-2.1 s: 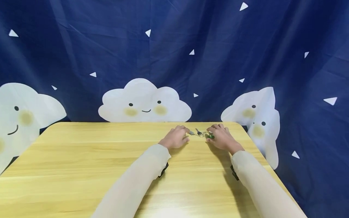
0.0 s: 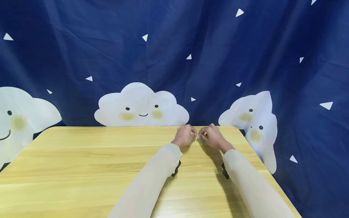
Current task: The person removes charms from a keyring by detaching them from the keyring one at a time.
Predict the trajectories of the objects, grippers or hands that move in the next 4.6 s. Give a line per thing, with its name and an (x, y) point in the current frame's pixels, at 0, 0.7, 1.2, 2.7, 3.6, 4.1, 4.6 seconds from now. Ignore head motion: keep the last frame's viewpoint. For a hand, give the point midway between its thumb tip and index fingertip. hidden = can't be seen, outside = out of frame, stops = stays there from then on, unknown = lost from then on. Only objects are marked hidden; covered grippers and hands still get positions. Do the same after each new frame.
keyring with key and white astronaut charm: (197, 135) (193, 136) (182, 138) (162, 132) (165, 131) (164, 129) (167, 129)
green charm: hidden (197, 137) (183, 136) (165, 134) (168, 133) (167, 130) (171, 130)
left hand: (196, 135) (193, 129) (185, 125) (165, 120) (167, 120) stops
right hand: (199, 136) (196, 131) (187, 129) (169, 124) (171, 123) (170, 122) (172, 120)

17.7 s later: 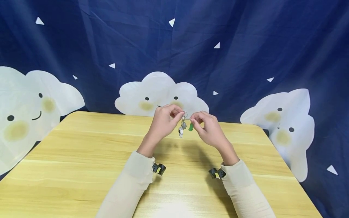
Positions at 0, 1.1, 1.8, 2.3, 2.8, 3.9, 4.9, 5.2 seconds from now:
green charm: (191, 127) (190, 139) (189, 136) stops
right hand: (190, 121) (188, 135) (187, 132) (192, 127) (193, 127) (187, 117) (183, 121) (182, 122)

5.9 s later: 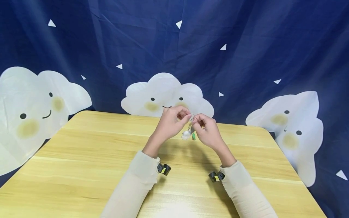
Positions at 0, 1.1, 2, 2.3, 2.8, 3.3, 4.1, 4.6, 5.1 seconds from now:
left hand: (189, 115) (189, 117) (193, 121) (193, 119) (194, 121) (193, 121) (193, 122) (195, 121) (197, 123)
right hand: (193, 124) (197, 122) (200, 122) (201, 122) (201, 122) (198, 125) (197, 122) (198, 119) (198, 119)

